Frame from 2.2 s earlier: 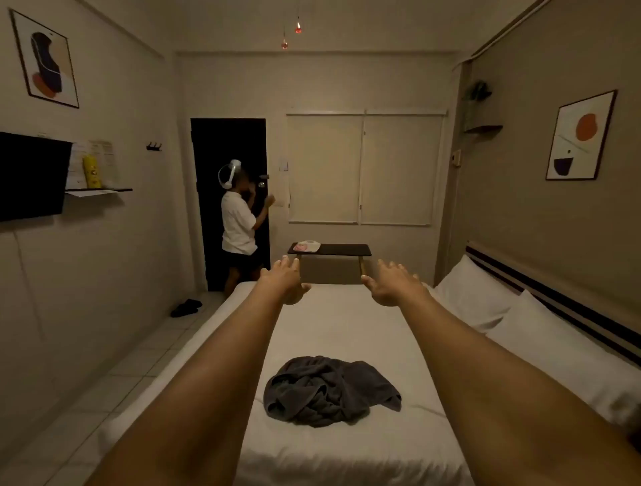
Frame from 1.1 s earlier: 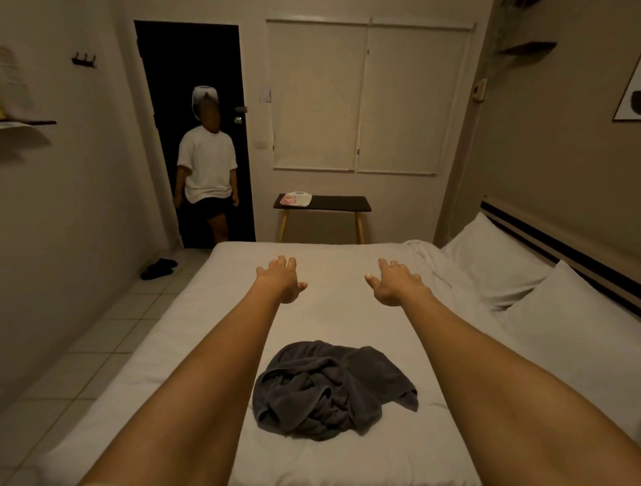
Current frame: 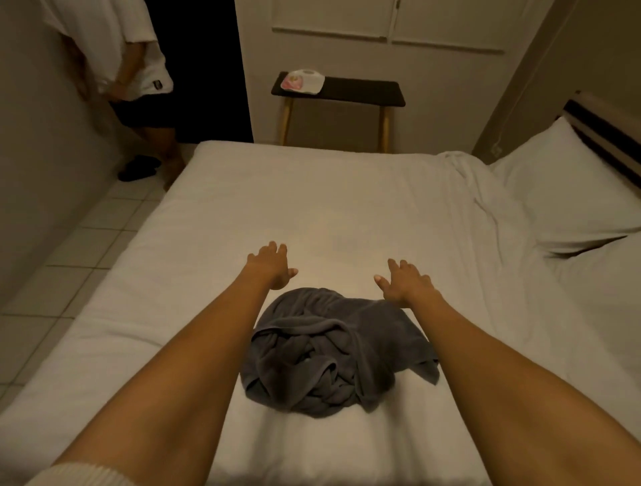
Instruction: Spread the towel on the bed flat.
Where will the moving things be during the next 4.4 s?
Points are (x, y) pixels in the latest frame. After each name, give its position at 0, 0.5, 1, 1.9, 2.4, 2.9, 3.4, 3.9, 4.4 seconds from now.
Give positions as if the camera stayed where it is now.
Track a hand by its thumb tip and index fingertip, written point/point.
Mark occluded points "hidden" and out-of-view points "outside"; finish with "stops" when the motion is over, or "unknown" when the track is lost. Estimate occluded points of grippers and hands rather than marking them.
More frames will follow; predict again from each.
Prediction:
dark gray towel: (332, 350) (332, 350) (328, 347) (330, 348) (331, 349) (333, 348) (331, 340) (344, 328) (336, 327)
left hand: (296, 268)/(280, 241) (280, 335)/(267, 320) (270, 343)/(258, 327) (257, 339)/(253, 341) (261, 349)/(256, 341) (259, 350)/(252, 339) (261, 327)/(257, 304) (272, 284)/(266, 249) (229, 292)/(217, 259)
right hand: (377, 277)/(391, 258) (348, 320)/(361, 307) (337, 326)/(345, 317) (333, 335)/(337, 328) (353, 337)/(359, 339) (347, 350)/(352, 343) (400, 337)/(405, 335) (432, 321)/(430, 318) (442, 323)/(445, 324)

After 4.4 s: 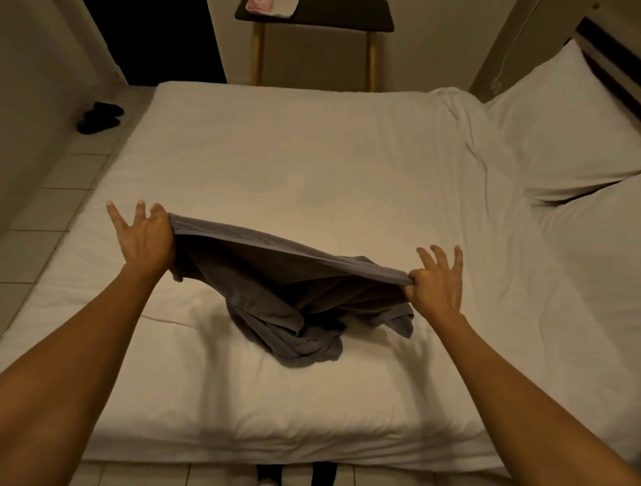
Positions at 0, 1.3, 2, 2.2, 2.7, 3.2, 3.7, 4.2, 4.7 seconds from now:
dark gray towel: (298, 290) (324, 299) (315, 294) (309, 298) (313, 303) (313, 304) (317, 299) (300, 296) (312, 299)
left hand: (172, 259)/(153, 222) (247, 337)/(246, 320) (257, 330)/(256, 321) (263, 340)/(266, 332) (317, 364)/(305, 335) (340, 333)/(337, 313) (268, 286)/(269, 266) (231, 279)/(233, 273) (236, 290)/(233, 279)
right hand: (409, 284)/(412, 284) (416, 329)/(413, 322) (382, 285)/(377, 285) (378, 290)/(375, 292) (372, 315)/(372, 318) (395, 309)/(389, 307) (371, 309)/(376, 307) (370, 296)/(369, 287) (409, 303)/(412, 290)

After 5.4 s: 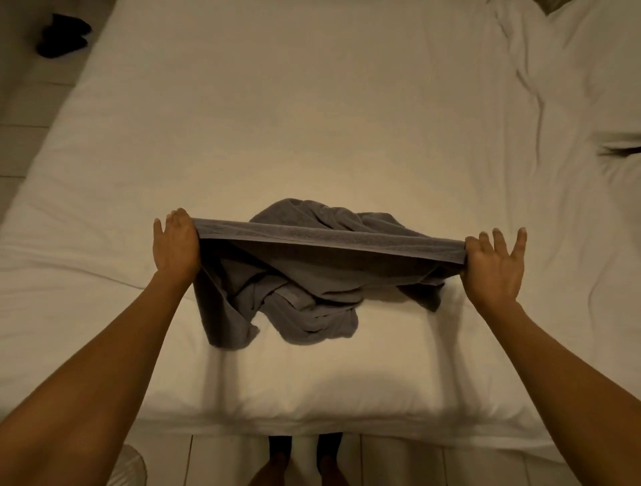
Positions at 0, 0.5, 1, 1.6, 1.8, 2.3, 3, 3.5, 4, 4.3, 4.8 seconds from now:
dark gray towel: (320, 268) (331, 218) (335, 261) (332, 282) (328, 283) (354, 133) outside (345, 191) (342, 218) (340, 216) (339, 211)
left hand: (186, 246)/(176, 214) (106, 146)/(72, 91) (194, 200)/(188, 157) (260, 301)/(252, 268) (277, 280)/(270, 247) outside unknown
right hand: (468, 264)/(475, 248) (582, 187)/(610, 145) (510, 248)/(510, 214) (448, 320)/(444, 299) (425, 301)/(426, 273) outside outside (541, 269)/(547, 218) (462, 338)/(454, 314) (441, 345)/(441, 314) (411, 343)/(405, 312)

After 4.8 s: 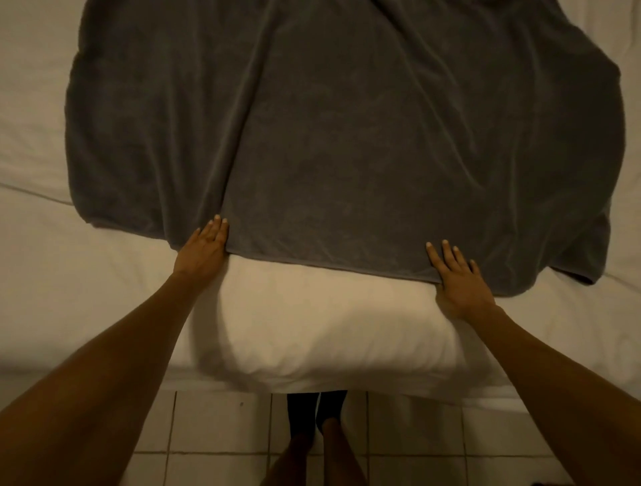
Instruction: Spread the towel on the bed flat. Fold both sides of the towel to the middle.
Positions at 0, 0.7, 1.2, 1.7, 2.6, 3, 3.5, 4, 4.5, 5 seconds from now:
dark gray towel: (346, 130) (351, 150) (341, 170) (312, 176) (312, 176) (312, 176) (332, 189) (329, 183) (281, 196) (289, 192)
left hand: (224, 244)/(222, 217) (192, 322)/(189, 291) (228, 366)/(216, 325) (334, 325)/(316, 293) (478, 251)/(469, 219) (578, 203)/(572, 170) (601, 161)/(622, 143) (582, 148)/(595, 140) (476, 134)/(489, 127) (507, 127)/(538, 109)
right hand: (439, 284)/(432, 242) (448, 329)/(447, 287) (436, 358)/(443, 317) (434, 347)/(440, 315) (572, 287)/(602, 266) (578, 275)/(605, 256) (596, 285)/(605, 255) (596, 261)/(598, 256) (513, 267)/(523, 266) (528, 229)/(535, 228)

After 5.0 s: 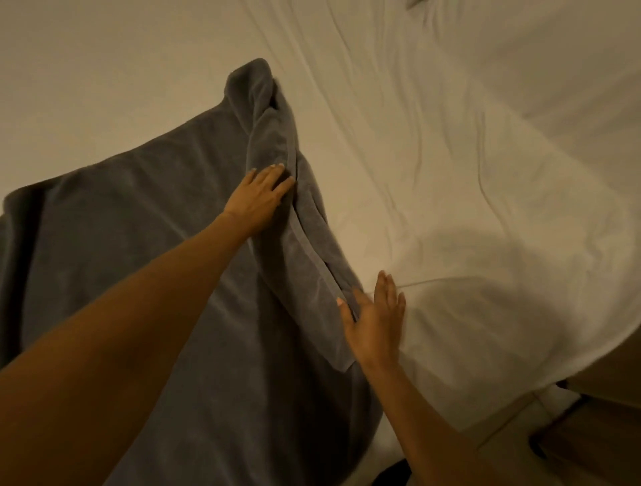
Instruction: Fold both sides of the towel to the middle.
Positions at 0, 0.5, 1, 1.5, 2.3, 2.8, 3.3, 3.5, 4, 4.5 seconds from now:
dark gray towel: (155, 331) (153, 315) (157, 309) (233, 264) (260, 253) (256, 270) (250, 262) (248, 267) (262, 248) (264, 248)
left hand: (277, 202)/(292, 172) (283, 190)/(293, 173) (284, 180)/(287, 172) (367, 120)/(371, 107) (435, 136)/(427, 107) (391, 118)/(380, 90) (298, 77)/(277, 63) (295, 76)/(275, 76) (288, 69)/(283, 69) (325, 82)/(305, 62)
right hand: (342, 296)/(354, 280) (335, 311)/(336, 296) (371, 303)/(369, 292) (498, 257)/(497, 258) (505, 237)/(514, 215) (474, 190)/(479, 173) (363, 88)/(366, 77) (333, 84)/(338, 82) (361, 44)/(362, 50) (356, 77)/(355, 51)

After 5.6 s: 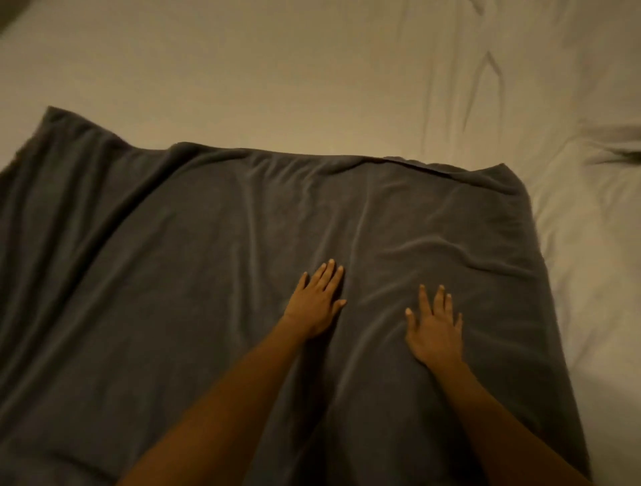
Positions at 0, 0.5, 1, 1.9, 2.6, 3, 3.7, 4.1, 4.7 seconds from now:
dark gray towel: (260, 326) (234, 319) (133, 311) (72, 303) (44, 317) (10, 327) outside outside outside
left hand: (344, 299)/(340, 266) (165, 315)/(165, 285) outside outside outside outside outside outside outside
right hand: (408, 310)/(424, 285) (308, 350)/(332, 325) (104, 357)/(129, 325) outside outside outside outside outside outside

